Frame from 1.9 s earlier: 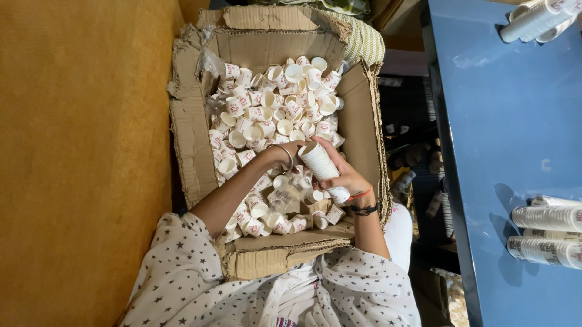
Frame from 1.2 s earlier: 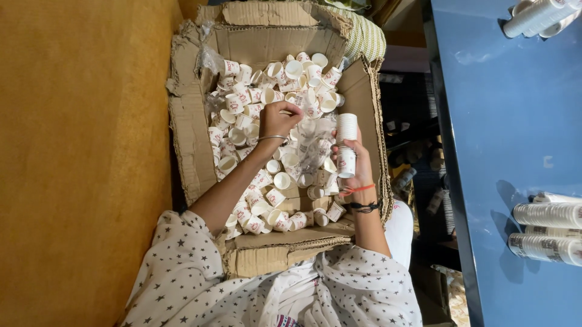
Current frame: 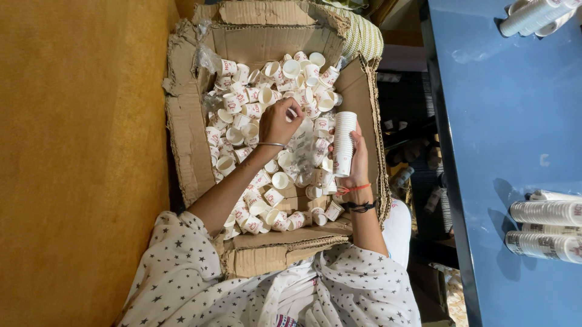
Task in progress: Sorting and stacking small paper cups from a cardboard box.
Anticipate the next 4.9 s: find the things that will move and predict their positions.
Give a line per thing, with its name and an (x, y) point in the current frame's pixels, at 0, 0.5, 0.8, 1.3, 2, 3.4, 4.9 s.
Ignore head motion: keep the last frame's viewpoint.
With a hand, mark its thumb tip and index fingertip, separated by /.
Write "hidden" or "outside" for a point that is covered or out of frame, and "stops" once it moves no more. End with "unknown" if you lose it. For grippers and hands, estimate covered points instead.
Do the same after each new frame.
stack of white paper cups: (345, 144) (350, 142) (366, 139) (354, 132) (353, 131) (324, 141) (318, 146)
clear plastic sleeve: (305, 147) (307, 145) (319, 145) (314, 148) (317, 142) (328, 144) (325, 146)
left hand: (302, 115)/(298, 114) (288, 115)/(299, 124) (302, 122)/(314, 123) (306, 128)/(313, 124) (305, 143)/(322, 124) (324, 151)/(338, 132) (314, 165)/(332, 131)
right hand: (351, 133)/(349, 115) (356, 134)/(353, 116) (377, 135)/(390, 120) (358, 134)/(379, 114) (335, 137)/(374, 130) (311, 154)/(310, 138) (329, 146)/(328, 148)

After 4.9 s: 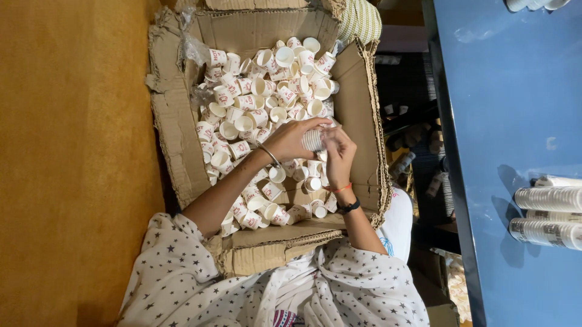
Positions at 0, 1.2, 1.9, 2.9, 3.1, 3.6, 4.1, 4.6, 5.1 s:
stack of white paper cups: (316, 139) (317, 132) (304, 121) outside outside (504, 203) stops
clear plastic sleeve: (322, 139) (322, 131) (312, 126) outside outside (504, 194) stops
left hand: (312, 158)/(330, 122) (316, 150)/(327, 118) (275, 99)/(289, 105) (285, 90)/(301, 108) (286, 88)/(302, 106) (276, 89)/(294, 105) (281, 96)/(295, 110) (279, 100)/(270, 106) (284, 121)/(270, 118)
right hand: (326, 138)/(326, 140) (316, 141)/(338, 114) (316, 143)/(332, 115) outside outside (500, 255)/(514, 266) (332, 170)/(350, 149) (250, 199)/(228, 169) (256, 184)/(248, 165)

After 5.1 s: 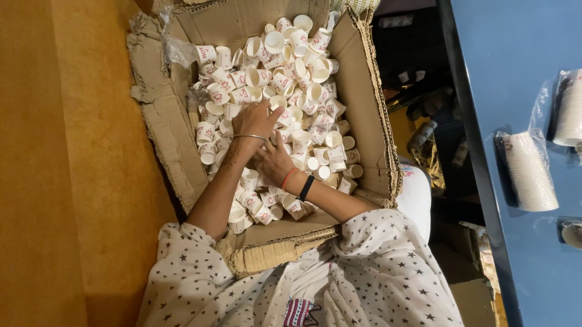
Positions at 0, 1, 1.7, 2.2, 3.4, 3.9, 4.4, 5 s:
stack of white paper cups: hidden (279, 111) (262, 92) (270, 102) (276, 96) (277, 101) (274, 96) (279, 92)
left hand: (282, 109)/(268, 108) (288, 124)/(278, 93) (272, 96)/(252, 82) (280, 103)/(259, 80) (289, 96)/(271, 80) (291, 102)/(273, 83) (286, 108)/(269, 84) (291, 99)/(278, 75)
right hand: (263, 177)/(252, 159) (290, 108)/(285, 89) (282, 128)/(289, 112) (291, 115)/(288, 110) (255, 148)/(258, 135) (248, 167)/(246, 153) (320, 87)/(315, 88) (301, 91)/(289, 89)

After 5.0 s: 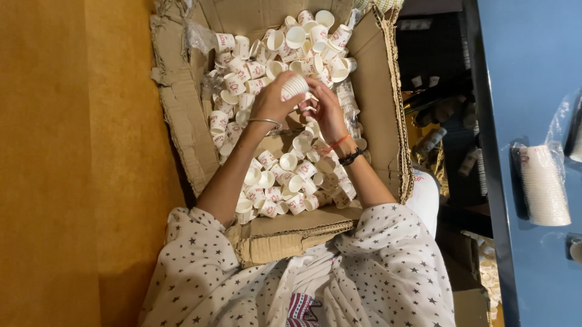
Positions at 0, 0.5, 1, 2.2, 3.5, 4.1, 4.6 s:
stack of white paper cups: (293, 88) (281, 77) (268, 71) (281, 76) (310, 122) (305, 110) (301, 102)
left hand: (304, 96)/(293, 72) (295, 80)/(274, 62) (282, 69)/(262, 53) (293, 83)/(274, 59) (318, 135)/(318, 115) (317, 115)/(314, 99) (307, 118)/(305, 92)
right hand: (316, 89)/(303, 86) (259, 226)/(234, 211) (258, 157)/(269, 149) (279, 161)/(270, 143) (326, 101)/(317, 104) (338, 89)/(320, 99) (335, 101)/(327, 98)

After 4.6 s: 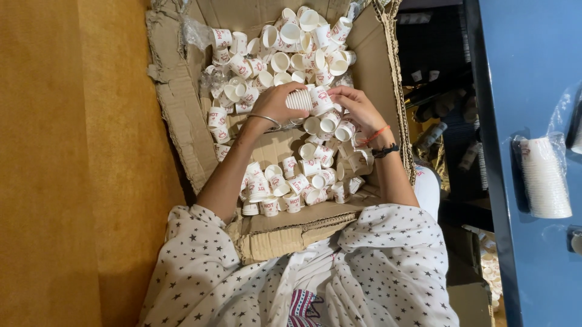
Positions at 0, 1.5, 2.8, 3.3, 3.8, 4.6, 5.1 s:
stack of white paper cups: (299, 100) (305, 104) (289, 70) (287, 65) (313, 99) (302, 106) (357, 95)
left hand: (306, 116)/(304, 89) (312, 114)/(310, 94) (294, 85)/(280, 49) (294, 82)/(281, 46) (306, 123)/(309, 86) (311, 110)/(297, 77) (339, 128)/(343, 113)
right hand: (334, 98)/(325, 95) (342, 95)/(336, 87) (280, 112)/(280, 97) (319, 98)/(309, 94) (337, 84)/(339, 62) (294, 136)/(319, 75) (364, 105)/(367, 60)

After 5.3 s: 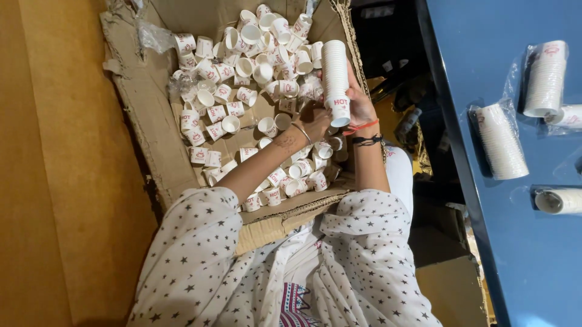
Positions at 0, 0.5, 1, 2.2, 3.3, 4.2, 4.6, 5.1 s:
stack of white paper cups: (336, 83) (331, 86) (325, 88) (322, 86) stops
clear plastic sleeve: hidden hidden hidden (300, 157) (297, 144) (291, 115) (291, 115) (284, 115)
left hand: (326, 122)/(333, 117) (324, 130)/(323, 121) (293, 130)/(297, 122) (247, 153)/(248, 150) (274, 166)/(280, 133) (278, 112)/(280, 111) (275, 118)/(285, 103) (276, 105)/(268, 97)
right hand: (348, 94)/(334, 51) (342, 92)/(330, 54) (335, 96)/(326, 55) (328, 95)/(323, 53) (324, 88)/(324, 55) stops

